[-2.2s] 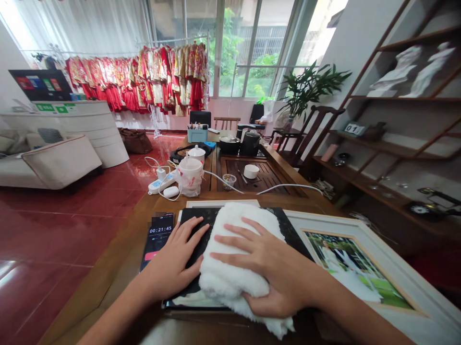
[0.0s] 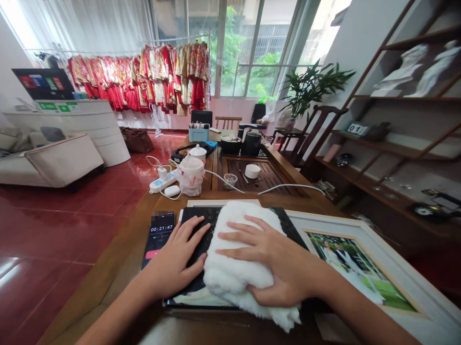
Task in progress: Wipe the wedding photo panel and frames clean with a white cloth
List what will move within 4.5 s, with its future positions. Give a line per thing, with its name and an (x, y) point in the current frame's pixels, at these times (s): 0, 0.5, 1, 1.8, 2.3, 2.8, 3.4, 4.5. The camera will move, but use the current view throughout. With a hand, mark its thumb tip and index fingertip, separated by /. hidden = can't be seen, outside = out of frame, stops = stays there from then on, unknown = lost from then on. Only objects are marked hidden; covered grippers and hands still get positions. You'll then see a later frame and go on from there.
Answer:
white folded cloth: (249, 260) (253, 250) (254, 247) (256, 244) (255, 243) (247, 262) (248, 261) (257, 240)
right hand: (258, 292)/(217, 258) (258, 274)/(223, 243) unknown

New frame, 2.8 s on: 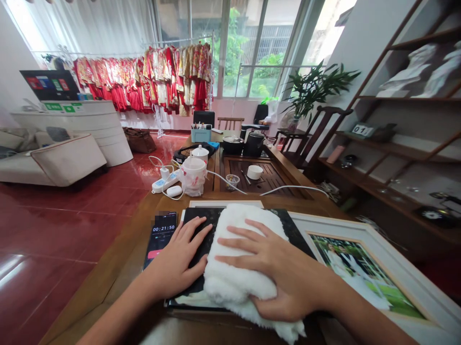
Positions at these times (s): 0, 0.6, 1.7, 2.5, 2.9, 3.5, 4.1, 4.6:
white folded cloth: (249, 265) (250, 264) (259, 242) (261, 240) (251, 263) (254, 251) (258, 245) (260, 242)
right hand: (264, 304)/(218, 265) (265, 298)/(219, 262) (262, 262)/(232, 233) (262, 256)/(234, 227) (263, 296)/(220, 259) (260, 278)/(225, 243) (260, 262)/(232, 231) (261, 260)/(233, 230)

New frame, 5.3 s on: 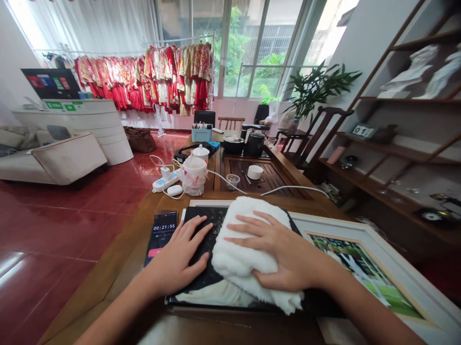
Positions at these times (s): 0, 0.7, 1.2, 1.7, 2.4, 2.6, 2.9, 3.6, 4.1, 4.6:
white folded cloth: (254, 250) (248, 263) (255, 251) (261, 239) (263, 235) (258, 246) (254, 256) (249, 262) (253, 254) (260, 236)
right hand: (260, 273)/(226, 243) (262, 299)/(218, 261) (260, 276)/(226, 242) (261, 255)/(235, 226) (261, 250)/(237, 220) (260, 268)/(230, 234) (261, 282)/(224, 248) (261, 294)/(220, 256) (259, 283)/(224, 247) (258, 251)/(234, 222)

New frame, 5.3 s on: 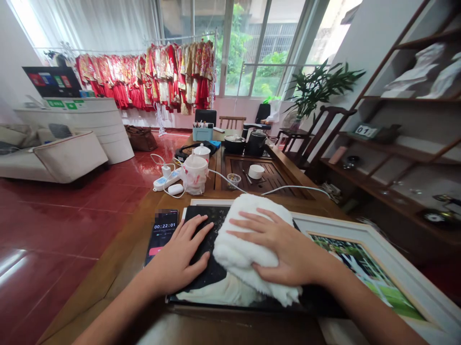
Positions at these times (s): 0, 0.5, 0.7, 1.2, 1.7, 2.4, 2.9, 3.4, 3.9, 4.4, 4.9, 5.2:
white folded cloth: (256, 246) (253, 251) (251, 259) (266, 232) (311, 282) (291, 237) (319, 287) (296, 257) (283, 237) (274, 278) (260, 240) (262, 248)
left hand: (207, 254)/(215, 227) (206, 254)/(216, 228) (206, 254)/(216, 227) (205, 257)/(214, 229) (206, 256)/(215, 229) (204, 258)/(214, 230) (205, 258)/(213, 229) (202, 260)/(211, 230) stops
right hand: (259, 267)/(228, 236) (258, 275)/(225, 242) (260, 287)/(221, 253) (261, 242)/(244, 212) (300, 300)/(277, 253) (279, 239)/(269, 211) (308, 302)/(289, 255) (284, 258)/(271, 224) (267, 238)/(258, 210) (264, 298)/(240, 253) (246, 243)/(233, 214) (248, 253)/(233, 221)

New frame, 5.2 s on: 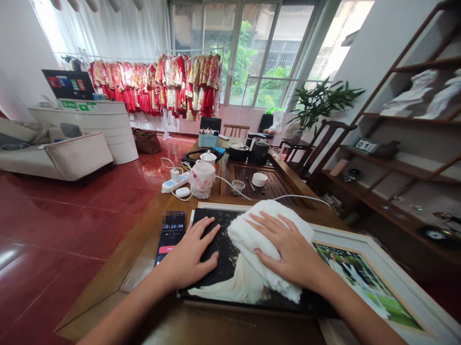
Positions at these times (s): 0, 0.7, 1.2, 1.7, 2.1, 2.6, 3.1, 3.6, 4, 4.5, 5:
white folded cloth: (271, 246) (269, 260) (264, 244) (270, 267) (259, 238) (269, 269) (266, 249) (276, 267) (272, 254) (278, 257) (279, 261)
right hand: (258, 251)/(245, 222) (258, 268)/(240, 235) (253, 250)/(239, 222) (262, 282)/(239, 244) (247, 243)/(233, 215) (260, 288)/(236, 249) (254, 253)/(239, 222) (267, 283)/(249, 243) (263, 259)/(246, 227) (266, 263)/(251, 230) (267, 268)/(250, 233)

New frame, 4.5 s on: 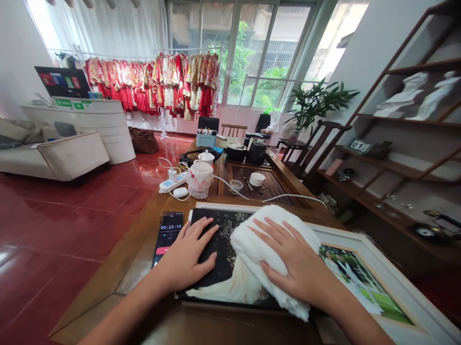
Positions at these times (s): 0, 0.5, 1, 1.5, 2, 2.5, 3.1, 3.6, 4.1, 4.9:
white folded cloth: (275, 257) (276, 261) (278, 260) (282, 263) (278, 242) (296, 274) (289, 249) (302, 277) (281, 237) (277, 244)
right hand: (264, 262)/(248, 230) (264, 267)/(247, 233) (266, 267)/(251, 234) (268, 266)/(254, 233) (263, 243)/(253, 217) (278, 278)/(265, 242) (273, 248)/(265, 220) (284, 284)/(271, 245) (265, 237)/(258, 212) (262, 245)/(251, 218)

